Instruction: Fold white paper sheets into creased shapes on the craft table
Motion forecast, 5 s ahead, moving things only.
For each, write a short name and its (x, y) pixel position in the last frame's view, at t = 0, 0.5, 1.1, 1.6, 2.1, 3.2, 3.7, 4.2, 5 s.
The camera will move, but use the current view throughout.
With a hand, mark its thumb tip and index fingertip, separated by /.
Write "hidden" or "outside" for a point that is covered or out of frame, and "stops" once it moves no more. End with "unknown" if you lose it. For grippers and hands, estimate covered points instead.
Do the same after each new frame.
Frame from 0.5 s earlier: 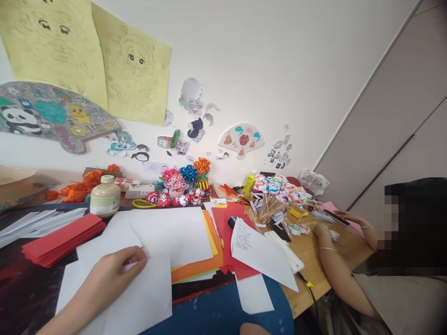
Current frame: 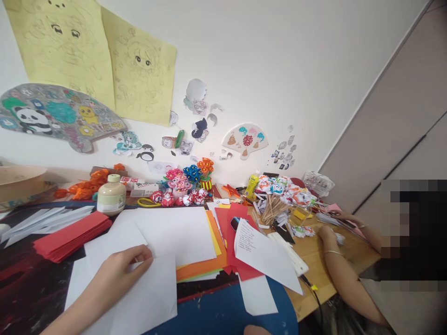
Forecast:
white paper sheet: (148, 293) (149, 291) (153, 291) (174, 258) (145, 283) (136, 269) (144, 264) (153, 251) (159, 255)
left hand: (151, 257)/(151, 264) (152, 253)/(152, 260) (151, 259)/(149, 272) (138, 247)/(128, 262) (151, 249)/(131, 265) (138, 234)/(136, 237) unknown

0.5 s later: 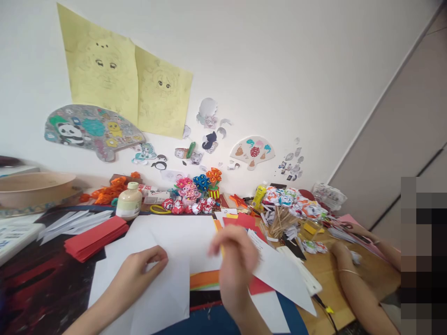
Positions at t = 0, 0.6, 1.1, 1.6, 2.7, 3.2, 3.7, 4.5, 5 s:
white paper sheet: (164, 296) (168, 296) (186, 265) (160, 288) (153, 272) (160, 268) (168, 257) (174, 261) (169, 267)
left hand: (168, 258)/(166, 266) (166, 265)/(163, 277) (155, 252)/(146, 265) (166, 255)/(148, 269) (156, 239)/(152, 242) unknown

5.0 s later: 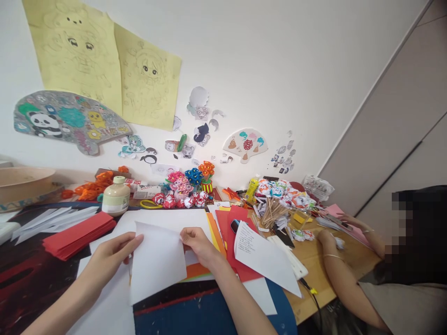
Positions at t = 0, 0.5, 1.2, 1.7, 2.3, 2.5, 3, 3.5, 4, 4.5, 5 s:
white paper sheet: (158, 261) (151, 257) (156, 264) (151, 261) (151, 297) (154, 299) (160, 280) (159, 289) (159, 256) (163, 258) (172, 250)
right hand: (182, 232)/(182, 243) (172, 242)/(168, 245) (173, 239)/(170, 245) (178, 235)/(177, 238) (162, 257)/(163, 260) (163, 256)/(163, 260) (178, 244)/(179, 250) (179, 251)/(181, 257) (185, 228)/(181, 235) (178, 239)/(189, 244) (182, 231)/(186, 241)

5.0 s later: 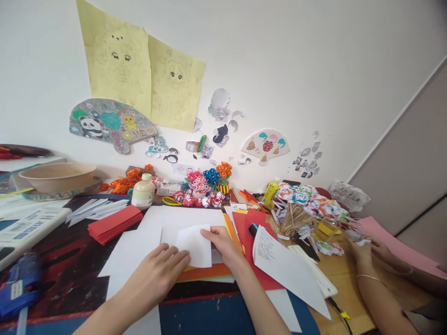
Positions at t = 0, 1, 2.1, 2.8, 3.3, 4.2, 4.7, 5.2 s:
white paper sheet: (193, 247) (189, 259) (182, 297) (187, 294) (182, 297) (185, 298) (187, 265) (188, 253)
left hand: (183, 265)/(193, 256) (165, 227)/(164, 240) (185, 254)/(185, 260) (186, 250)/(184, 258) (186, 252)/(184, 261) (184, 249)/(183, 259) (172, 241)/(169, 246) (166, 239)/(158, 251)
right hand: (203, 229)/(206, 239) (201, 241)/(199, 237) (188, 259)/(185, 259) (189, 255)/(187, 256) (188, 258)/(185, 260) (187, 255)/(185, 258) (198, 239)/(196, 242) (199, 232)/(199, 219)

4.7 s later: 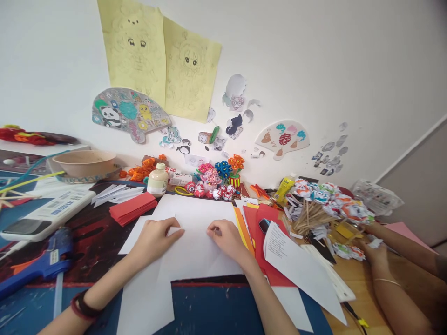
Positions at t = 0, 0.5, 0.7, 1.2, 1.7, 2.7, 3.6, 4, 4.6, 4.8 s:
white paper sheet: (197, 253) (198, 241) (199, 241) (200, 240) (202, 238) stops
left hand: (184, 228)/(180, 233) (178, 226)/(170, 236) (179, 227)/(170, 237) (180, 228)/(169, 239) (182, 229)/(167, 242) (181, 231)/(167, 243) (183, 230)/(168, 241) (186, 232)/(169, 242) (184, 237)/(168, 248) (184, 237)/(168, 248)
right hand: (209, 230)/(206, 232) (210, 222)/(209, 210) unknown

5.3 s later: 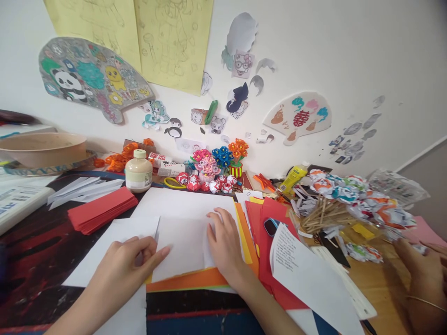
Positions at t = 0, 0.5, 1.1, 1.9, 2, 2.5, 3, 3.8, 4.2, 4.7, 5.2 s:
white paper sheet: (194, 247) (193, 253) (193, 252) (193, 256) (192, 255) (190, 255) (190, 254) (188, 255) (180, 249) (168, 234) (176, 247)
small white paper half-sheet: hidden hidden hidden hidden hidden hidden hidden hidden hidden (215, 236) (221, 258)
left hand: (168, 249)/(144, 267) (171, 255)/(145, 274) (167, 259)/(146, 277) (171, 264)/(148, 280) (170, 262)/(146, 280) (167, 263)/(144, 279) (167, 266)/(147, 285) (166, 269)/(143, 283) (163, 263)/(136, 279) (151, 242)/(127, 260) (162, 252)/(135, 270)
right hand: (211, 225)/(206, 219) (206, 230)/(208, 243) (206, 230)/(209, 242) (207, 231)/(210, 243) (207, 232)/(210, 243) (207, 231)/(210, 241) (207, 233)/(209, 242) (207, 233)/(209, 242) (208, 231)/(209, 243) (204, 236)/(202, 242) (219, 231)/(224, 230)

